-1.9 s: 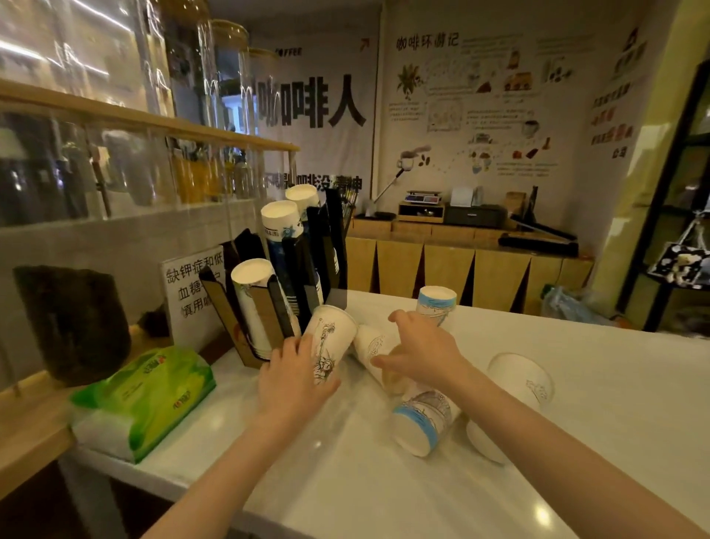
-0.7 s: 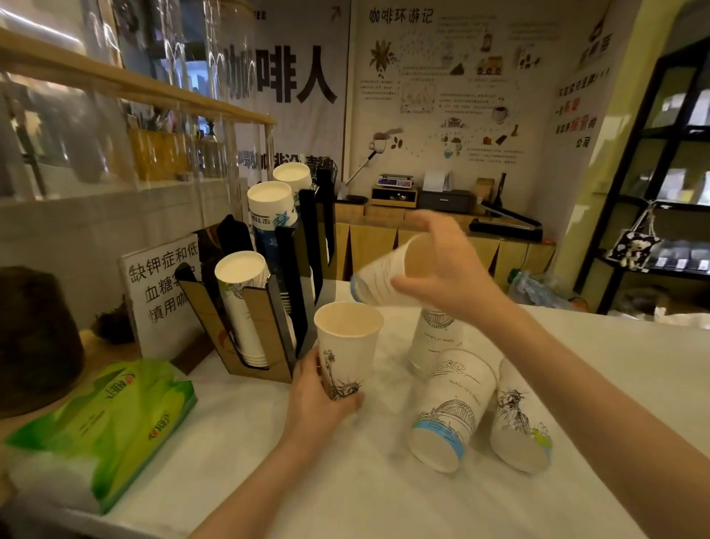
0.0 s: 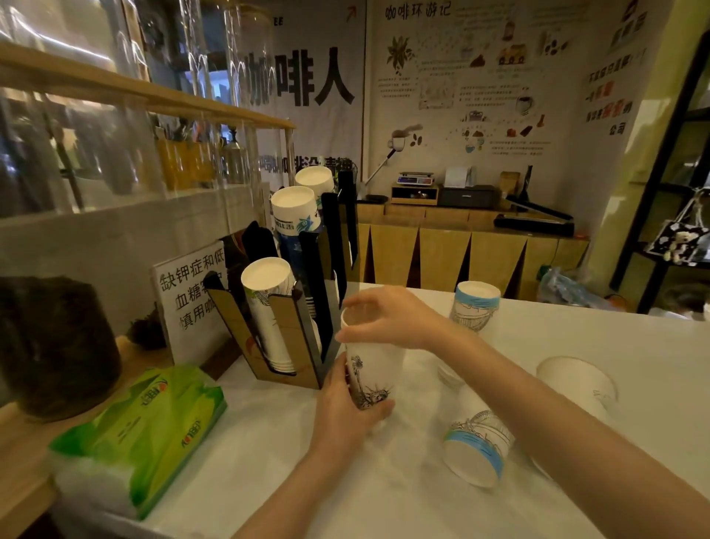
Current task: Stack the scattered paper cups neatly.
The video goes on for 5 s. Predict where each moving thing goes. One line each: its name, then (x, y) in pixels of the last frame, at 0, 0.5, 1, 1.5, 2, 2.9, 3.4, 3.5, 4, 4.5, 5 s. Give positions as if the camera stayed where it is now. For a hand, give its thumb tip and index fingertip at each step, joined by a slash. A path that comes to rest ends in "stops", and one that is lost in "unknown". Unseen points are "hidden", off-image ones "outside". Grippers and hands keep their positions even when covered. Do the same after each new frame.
paper cup with Statue of Liberty print: (373, 365) (378, 357) (397, 371) (397, 371) (397, 371) (391, 376) (394, 368) (414, 343) (534, 228) (503, 253) (471, 315)
paper cup with blue band: (371, 321) (379, 320) (389, 322) (389, 322) hidden hidden hidden hidden hidden hidden hidden
paper cup with blue band: (483, 436) (483, 436) (483, 436) (510, 403) (429, 250) (388, 324) hidden hidden hidden hidden hidden
paper cup with Statue of Liberty print: (571, 400) (571, 400) (571, 400) (578, 419) (561, 335) (397, 287) (399, 302) (405, 274) hidden hidden hidden
left hand: (399, 404)/(358, 351) (406, 407)/(360, 345) (548, 392)/(514, 331) (531, 431)/(478, 353) (454, 274)/(376, 185) (411, 356)/(363, 291) (410, 340)/(381, 277) (413, 310)/(388, 263) (472, 237)/(449, 208) (499, 299)/(464, 262) (465, 357)/(447, 334)
right hand: (332, 332)/(337, 300) (416, 311)/(412, 292) (558, 356)/(592, 330) (565, 378)/(585, 380) (540, 295)/(542, 266) (388, 308)/(416, 243) (394, 389)/(401, 322) (403, 391)/(408, 328) (555, 237)/(586, 206) (510, 224)/(544, 189) (462, 286)/(491, 261)

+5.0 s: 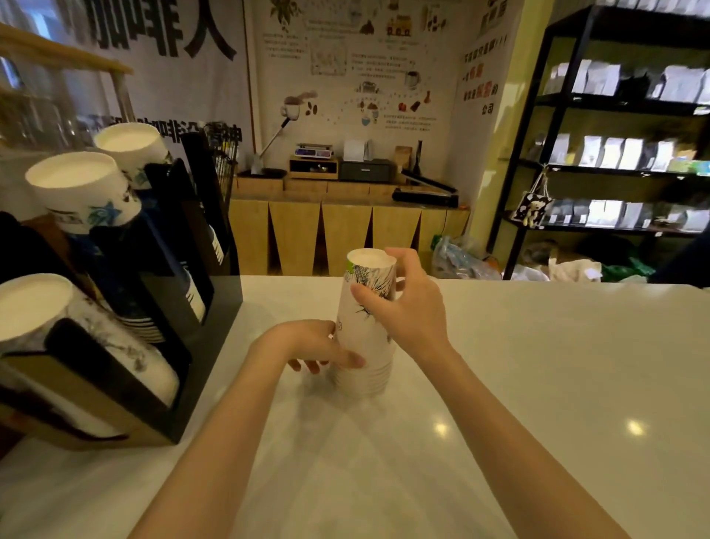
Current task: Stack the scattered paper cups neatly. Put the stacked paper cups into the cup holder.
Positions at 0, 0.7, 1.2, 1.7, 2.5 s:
paper cup with Statue of Liberty print: (366, 315) (376, 308) (378, 286) (255, 226) outside
left hand: (362, 363)/(343, 334) (370, 374)/(349, 319) (359, 288)/(322, 224) (205, 244)/(152, 114) (27, 333)/outside
right hand: (352, 284)/(383, 249) (382, 267)/(412, 243) (408, 281)/(394, 291) (316, 229)/(302, 241) outside

